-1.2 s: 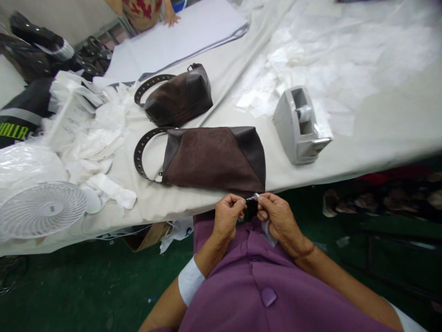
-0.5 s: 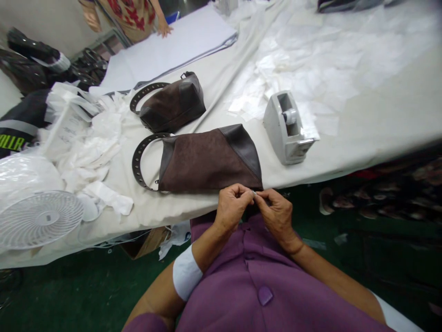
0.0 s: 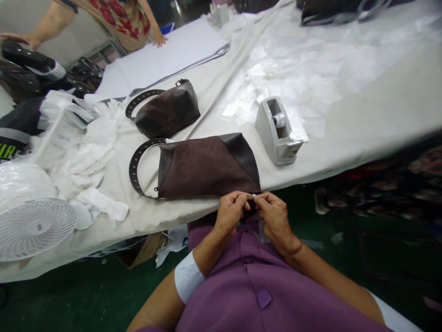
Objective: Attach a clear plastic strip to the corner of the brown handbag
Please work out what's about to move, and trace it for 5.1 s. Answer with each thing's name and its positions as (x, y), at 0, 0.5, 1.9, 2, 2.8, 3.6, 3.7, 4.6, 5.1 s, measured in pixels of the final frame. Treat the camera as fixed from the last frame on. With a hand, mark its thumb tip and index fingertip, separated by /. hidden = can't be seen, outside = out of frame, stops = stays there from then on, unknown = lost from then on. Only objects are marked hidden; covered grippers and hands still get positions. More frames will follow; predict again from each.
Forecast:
clear plastic strip: (260, 221) (259, 225) (249, 240) (254, 239) (256, 239) (251, 233) (251, 230) (250, 207) (254, 208)
left hand: (249, 196)/(254, 197) (243, 200)/(245, 199) (247, 210)/(244, 213) (245, 206)/(242, 206) (240, 209)/(241, 212) (241, 205)/(240, 211) (244, 205)/(243, 210) (246, 208)/(246, 206) (246, 202)/(246, 204)
right hand: (255, 196)/(258, 202) (254, 197)/(257, 203) (243, 206)/(250, 214) (244, 207)/(253, 216) (243, 208)/(255, 217) (242, 207)/(244, 213) (245, 206)/(246, 213) (250, 207)/(244, 204) (251, 208)/(248, 202)

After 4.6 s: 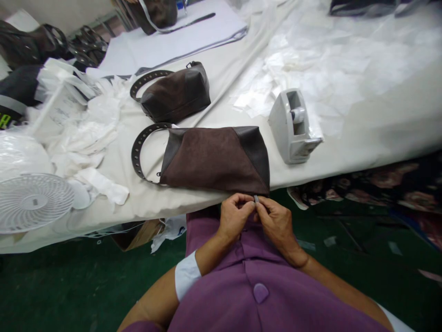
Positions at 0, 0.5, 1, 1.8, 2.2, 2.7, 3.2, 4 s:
large brown suede handbag with studded strap: (213, 160) (212, 160) (207, 161) (208, 161) (211, 155) (209, 151) (212, 159) (217, 163)
clear plastic strip: (257, 203) (262, 205) (260, 199) hidden hidden (284, 189) (286, 234) (257, 230)
left hand: (253, 203)/(253, 201) (254, 197)/(252, 200) (256, 198)/(254, 201) (262, 203)/(263, 205) (267, 192)/(273, 196) (275, 188)/(276, 188) (273, 171)/(285, 168) (225, 217)/(228, 213)
right hand: (258, 203)/(251, 200) (258, 204)/(256, 198) (261, 200)/(260, 200) (263, 205)/(262, 206) (274, 197)/(273, 203) (285, 188)/(285, 189) (269, 215)/(267, 208) (261, 194)/(264, 198)

